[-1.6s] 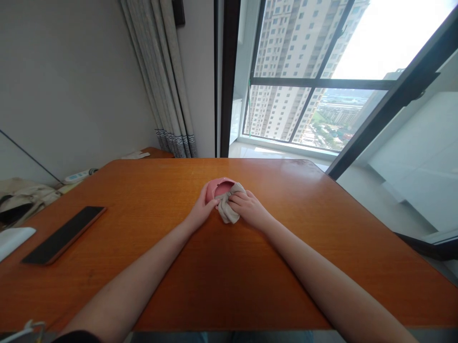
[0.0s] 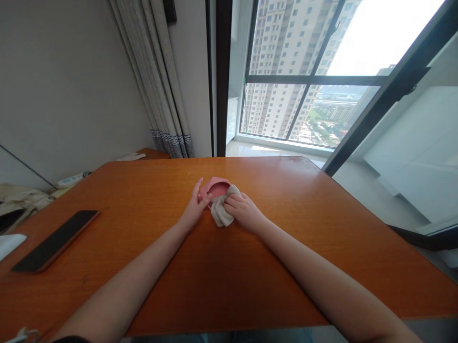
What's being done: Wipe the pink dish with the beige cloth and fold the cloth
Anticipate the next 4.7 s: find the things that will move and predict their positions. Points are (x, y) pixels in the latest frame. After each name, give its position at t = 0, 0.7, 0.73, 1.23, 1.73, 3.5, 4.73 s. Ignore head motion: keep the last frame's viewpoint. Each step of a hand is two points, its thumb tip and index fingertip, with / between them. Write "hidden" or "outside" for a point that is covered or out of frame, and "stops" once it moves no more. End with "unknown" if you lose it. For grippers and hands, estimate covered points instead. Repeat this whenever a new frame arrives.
pink dish: (216, 190) (212, 191) (211, 190) (214, 194) (216, 192) (213, 200) (212, 199)
left hand: (213, 196)/(204, 178) (208, 192)/(205, 184) (208, 192)/(203, 184) (209, 190)/(214, 187) (211, 193)/(209, 190) stops
right hand: (225, 209)/(225, 211) (231, 211)/(221, 194) (228, 213)/(219, 196) (229, 208)/(221, 202) (224, 209)/(220, 203) (229, 211)/(221, 204) (226, 210)/(221, 210)

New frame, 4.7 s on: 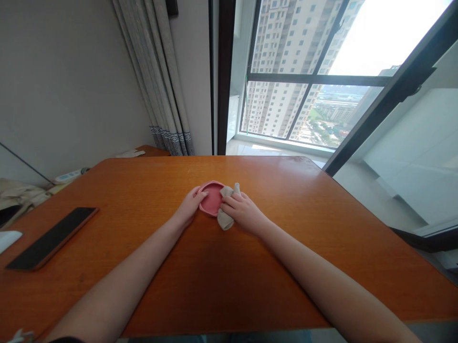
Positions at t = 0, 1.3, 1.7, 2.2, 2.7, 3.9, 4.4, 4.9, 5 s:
pink dish: (212, 198) (210, 190) (224, 206) (226, 203) (225, 204) (226, 207) (226, 206) stops
beige cloth: (227, 210) (231, 199) (238, 191) stops
left hand: (209, 192)/(208, 188) (209, 191)/(208, 186) (218, 195)/(220, 191) unknown
right hand: (226, 210)/(221, 209) (225, 198)/(219, 195) (233, 189)/(227, 186) (239, 186)/(231, 184) (237, 189)/(231, 190) (236, 190)/(229, 186) unknown

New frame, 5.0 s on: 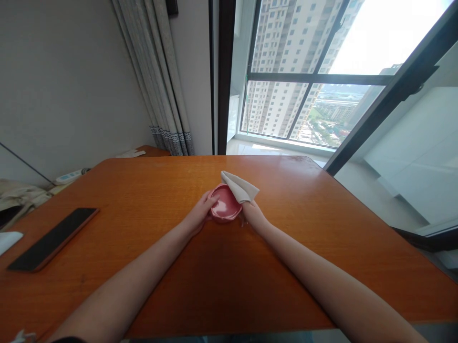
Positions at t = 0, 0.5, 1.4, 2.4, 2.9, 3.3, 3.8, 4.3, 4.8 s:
pink dish: (225, 203) (223, 195) (208, 193) (283, 182) (285, 184) (286, 186) stops
beige cloth: (241, 189) (245, 194) (229, 208) (224, 213) (223, 214) (223, 213) (211, 201) (221, 198) (224, 198)
left hand: (218, 193)/(221, 189) (218, 192)/(217, 186) (198, 188)/(202, 185) (233, 237)/(234, 222) (230, 225)/(228, 226) (227, 218)/(225, 219) (193, 193)/(193, 192) (187, 191)/(185, 187) (195, 195)/(195, 187)
right hand: (237, 192)/(233, 194) (238, 189)/(235, 186) (229, 198)/(226, 196) (292, 177)/(288, 173) unknown

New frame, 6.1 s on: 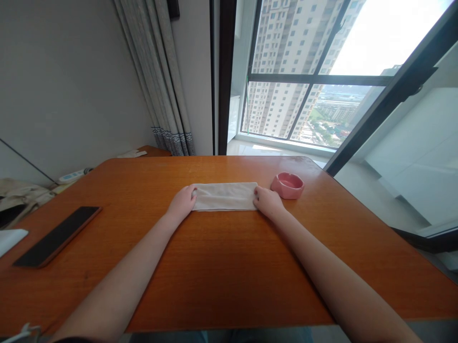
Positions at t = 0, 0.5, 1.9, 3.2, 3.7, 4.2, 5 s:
beige cloth: (225, 196) (225, 197) (216, 200) (216, 202) (234, 219) (305, 224) (314, 225)
left hand: (195, 194)/(198, 189) (200, 203)/(197, 192) (194, 192)/(188, 185) (226, 217)/(230, 209) (208, 192)/(212, 198) (221, 207)/(220, 212) (218, 221)/(225, 222)
right hand: (258, 198)/(255, 194) (241, 200)/(241, 190) (238, 199)/(246, 188) (246, 198)/(239, 189) (235, 220)/(244, 226) (302, 224)/(312, 230) (217, 221)/(202, 207)

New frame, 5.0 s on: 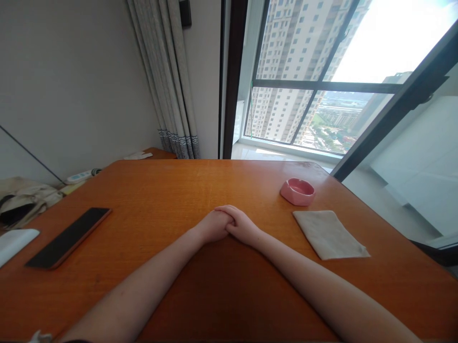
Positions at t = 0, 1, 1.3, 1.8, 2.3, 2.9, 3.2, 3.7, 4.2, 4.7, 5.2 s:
pink dish: (297, 191) (297, 191) (290, 187) (228, 210) (165, 188) stops
beige cloth: (328, 234) (328, 234) (328, 234) (328, 234) (337, 233) (273, 244) (246, 243) (194, 240) (145, 238) (136, 238) (136, 238)
left hand: (229, 226)/(236, 227) (238, 222)/(227, 226) (237, 218)/(233, 220) (225, 221)/(219, 224) (172, 196)/(164, 202) (174, 197)/(168, 198) (230, 226)/(236, 216) (194, 244)/(199, 223) (154, 229)/(158, 218) (246, 214)/(250, 211) (245, 216)/(249, 214)
right hand: (230, 226)/(214, 212) (285, 201)/(292, 192) (283, 193)/(287, 196) (242, 226)/(239, 215) (291, 205)/(289, 208) (257, 223)/(267, 224) (251, 205)/(254, 213) (260, 199)/(261, 205) (255, 202)/(255, 207) (244, 210)/(238, 200) (242, 212)/(237, 204)

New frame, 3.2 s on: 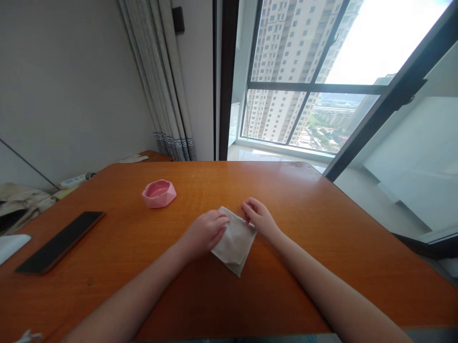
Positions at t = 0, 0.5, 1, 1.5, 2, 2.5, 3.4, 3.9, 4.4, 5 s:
pink dish: (159, 193) (159, 193) (159, 193) (159, 193) (159, 193) (159, 193) (217, 195) (224, 204) (224, 204) (217, 194)
beige cloth: (232, 240) (185, 239) (137, 238) (128, 239) (128, 239) (128, 239) (128, 239) (128, 239) (133, 238) (230, 223)
left hand: (220, 225)/(226, 216) (186, 244)/(191, 223) (146, 230)/(151, 219) (238, 214)/(241, 210) (236, 215)/(240, 213) (202, 193)/(201, 179) (223, 209)/(223, 205) (231, 220)/(233, 208) (118, 236)/(104, 241) (211, 190)/(213, 191)
right hand: (240, 205)/(243, 212) (251, 198)/(252, 204) (246, 201)/(246, 206) (235, 210)/(230, 200) (234, 212)/(229, 204) (235, 206)/(230, 201) (238, 198)/(235, 189) (232, 206)/(229, 202) (243, 197)/(234, 192) (235, 209)/(231, 208)

